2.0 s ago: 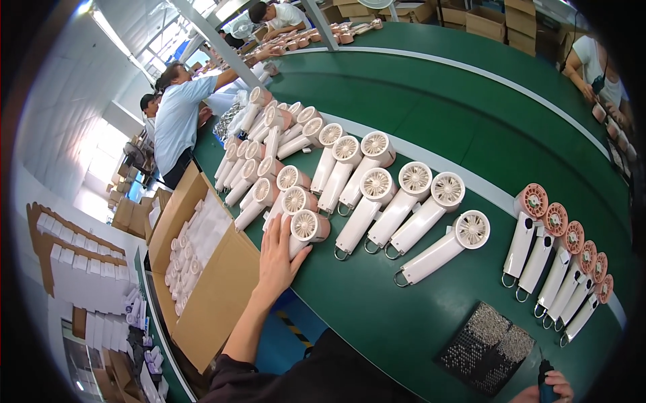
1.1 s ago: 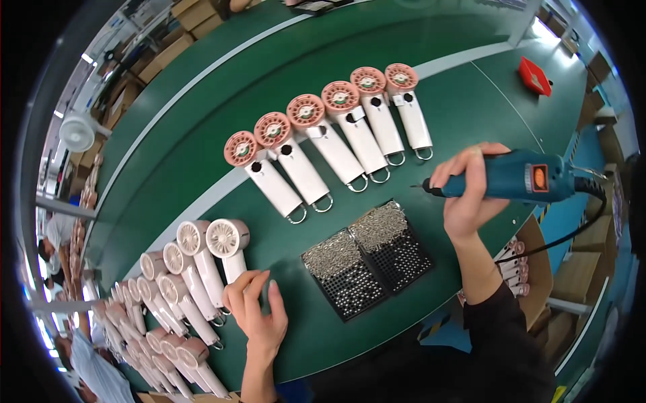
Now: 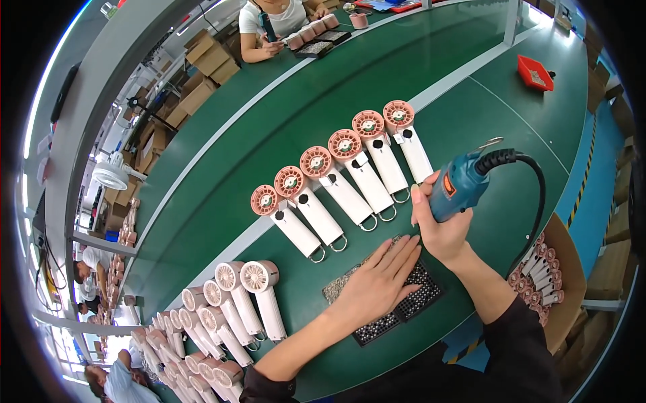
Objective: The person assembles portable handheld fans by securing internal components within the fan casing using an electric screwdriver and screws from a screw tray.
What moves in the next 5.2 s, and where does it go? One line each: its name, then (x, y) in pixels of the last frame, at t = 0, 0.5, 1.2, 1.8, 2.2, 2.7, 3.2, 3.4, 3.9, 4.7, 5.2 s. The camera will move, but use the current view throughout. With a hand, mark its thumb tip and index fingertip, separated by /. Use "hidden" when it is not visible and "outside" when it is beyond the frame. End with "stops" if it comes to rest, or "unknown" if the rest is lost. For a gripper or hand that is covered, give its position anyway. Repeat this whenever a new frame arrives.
teal electric screwdriver: (456, 187) (461, 181) (454, 179) (455, 183) (460, 186) (461, 190) (373, 329) (362, 319) (354, 322) (307, 362) (301, 367)
white and pink handheld fan: (265, 297) (265, 297) (265, 297) (265, 297) (265, 297) (265, 293) (285, 301) (295, 300) (297, 299) (302, 296) (304, 295)
left hand: (419, 286)/(415, 249) (403, 289)/(399, 249) (394, 294)/(388, 254) (419, 290)/(406, 245) (420, 294)/(409, 249) (282, 304)/(259, 301) (299, 304)/(299, 303) (309, 311)/(310, 301) (316, 316)/(310, 297) (322, 315)/(315, 297) (323, 314)/(314, 296)
right hand: (414, 194)/(425, 181) (417, 188)/(428, 177) (407, 195)/(424, 175) (409, 196)/(422, 181) (411, 195)/(423, 181) (421, 191)/(430, 177) (363, 315)/(359, 286) (342, 311)/(360, 279) (341, 313)/(354, 285) (304, 364)/(296, 339) (297, 374)/(302, 354)

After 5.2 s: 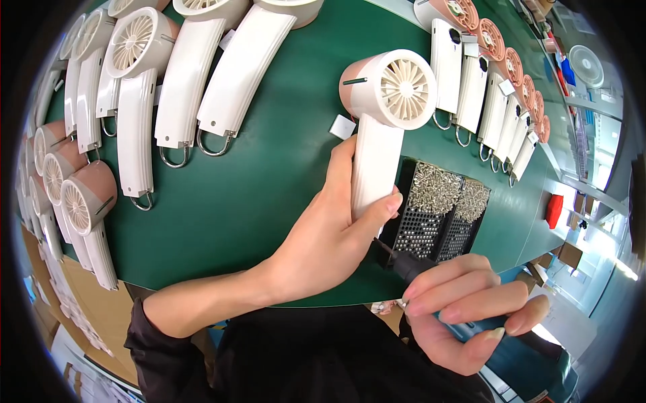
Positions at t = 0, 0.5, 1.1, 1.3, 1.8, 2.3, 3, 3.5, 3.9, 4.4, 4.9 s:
teal electric screwdriver: (495, 338) (501, 339) (529, 296) (527, 299) (503, 363) (482, 302) (511, 354) (530, 290) (530, 291) (532, 307) (477, 374)
white and pink handheld fan: (381, 141) (364, 144) (312, 228) (327, 234) (340, 241) (349, 256) (339, 240) (328, 244) (328, 243) (335, 251) (331, 255)
left hand: (393, 198)/(373, 150) (378, 196)/(357, 147) (272, 261)/(282, 227) (279, 270)/(327, 241) (290, 274)/(352, 248) (325, 273)/(372, 237) (287, 279)/(345, 247) (288, 275)/(323, 250) (283, 277)/(321, 249) (286, 285)/(332, 260) (293, 288)/(344, 260)
right hand: (488, 353)/(517, 317) (521, 368)/(553, 337) (524, 274)/(540, 254) (530, 280)/(550, 259) (520, 393)/(555, 351) (489, 295)/(475, 276) (524, 376)/(556, 349) (525, 276)/(546, 253) (528, 273)/(547, 252) (547, 302)/(563, 280) outside/(547, 369)

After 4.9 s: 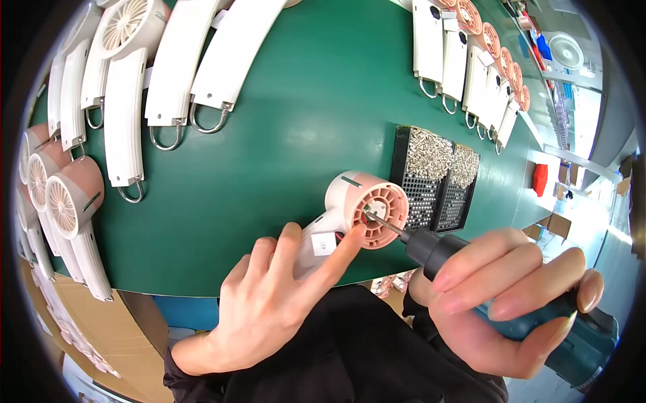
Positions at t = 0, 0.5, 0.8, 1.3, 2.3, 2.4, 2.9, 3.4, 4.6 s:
teal electric screwdriver: (520, 312) (500, 312) (506, 326) (549, 253) (546, 255) (549, 271) (543, 292) (538, 273) (545, 241)
white and pink handheld fan: (341, 224) (353, 224) (340, 223) (324, 223) (317, 226) (328, 222) (344, 222) (345, 225) outside
left hand: (300, 270)/(354, 230) (307, 275)/(352, 234) (301, 270)/(351, 226) (295, 262)/(334, 227) (294, 264)/(332, 229) (293, 265)/(339, 230) (296, 266)/(352, 230) (304, 273)/(329, 222) (355, 32)/(317, 3)
right hand: (557, 347)/(585, 287) (498, 307)/(524, 265) (464, 345)/(543, 279) (553, 235)/(565, 221) (555, 243)/(567, 228) (565, 266)/(579, 244) (564, 295)/(587, 251) (521, 253)/(540, 235) (549, 218)/(561, 213)

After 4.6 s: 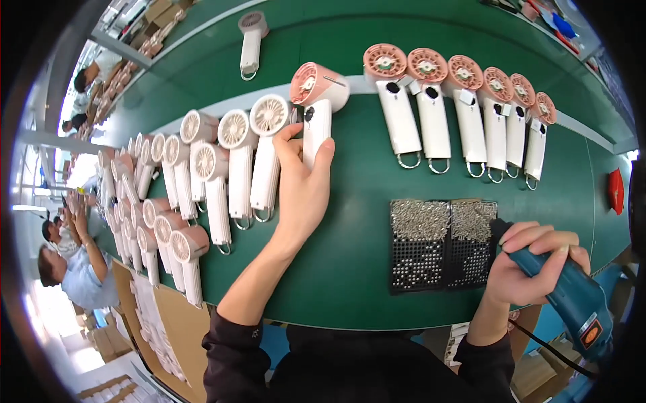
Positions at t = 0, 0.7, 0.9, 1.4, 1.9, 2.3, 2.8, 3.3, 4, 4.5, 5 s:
teal electric screwdriver: (555, 284) (559, 269) (561, 279) (557, 284) (514, 285) (506, 278) (433, 345) (410, 342) (464, 318) (439, 313) (383, 361)
white and pink handheld fan: (318, 113) (356, 123) stops
white and pink handheld fan: (251, 42) (251, 42) (267, 37) (213, 85) (317, 257) (333, 223) (338, 223) (342, 219) (334, 230) (342, 279) (345, 278)
left hand: (328, 144)/(303, 129) (296, 41)/(277, 37) (277, 34)/(257, 54) (214, 80)/(238, 78) (347, 294)/(339, 257) (362, 264)/(352, 234) (362, 261)/(355, 231) (366, 259)/(358, 232) (338, 281)/(316, 246) (316, 307)/(319, 277) (317, 308)/(344, 282)
right hand: (560, 251)/(577, 238) (555, 259)/(575, 239) (558, 262)/(577, 242) (566, 259)/(576, 228) (493, 249)/(509, 224) (495, 249)/(506, 221) (440, 369)/(465, 327) (399, 359)/(432, 328) (469, 309)/(481, 273) (428, 290)/(463, 269) (375, 401)/(400, 361)

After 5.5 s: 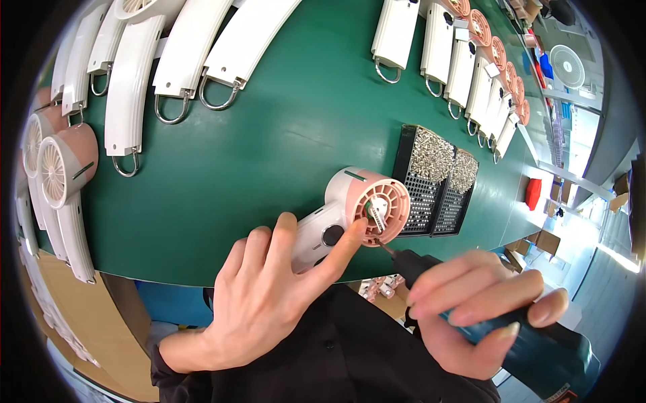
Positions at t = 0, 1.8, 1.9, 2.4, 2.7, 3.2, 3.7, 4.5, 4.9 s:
teal electric screwdriver: (505, 332) (516, 335) (518, 334) (506, 327) (500, 336) (532, 313) (532, 259) (504, 339) (495, 334)
white and pink handheld fan: (343, 220) (339, 216) (345, 216) (343, 214) (343, 216) (343, 218) (333, 225) (339, 243) (338, 240)
left hand: (290, 263)/(349, 227) (305, 254)/(345, 219) (301, 249)/(356, 216) (302, 251)/(358, 211) (303, 254)/(360, 211) (297, 253)/(353, 212) (291, 259)/(340, 223) (301, 273)/(346, 240) (304, 272)/(349, 240)
right hand: (504, 345)/(541, 305) (536, 371)/(564, 327) (536, 368)/(568, 319) (503, 334)/(536, 290) (464, 338)/(507, 300) (548, 334)/(570, 299) (523, 237)/(534, 218) (524, 373)/(552, 328) (496, 341)/(536, 287)

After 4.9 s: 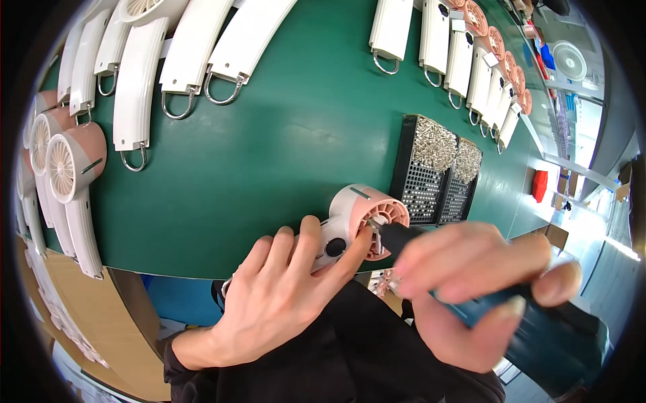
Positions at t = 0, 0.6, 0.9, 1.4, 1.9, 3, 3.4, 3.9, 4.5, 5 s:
teal electric screwdriver: (505, 317) (504, 338) (549, 290) (544, 250) (545, 249) (539, 280) (545, 301) (542, 234) (526, 229) (527, 229)
white and pink handheld fan: (345, 232) (345, 232) (347, 228) (322, 211) (329, 217) (347, 222) (337, 216) (433, 158) (516, 137) (517, 133)
left hand: (312, 265)/(356, 231) (316, 265)/(355, 230) (304, 260)/(354, 226) (301, 244)/(333, 214) (300, 248)/(339, 218) (306, 267)/(350, 227) (294, 262)/(299, 218) (392, 224)/(436, 182) (508, 162)/(513, 141) (505, 160)/(516, 140)
right hand: (505, 325)/(544, 267) (462, 346)/(520, 287) (569, 298)/(590, 268) (543, 225)/(551, 219) (548, 230)/(558, 221) (501, 263)/(541, 245) (474, 262)/(512, 239) (551, 204)/(552, 212) (534, 198)/(537, 207) (533, 195)/(536, 204)

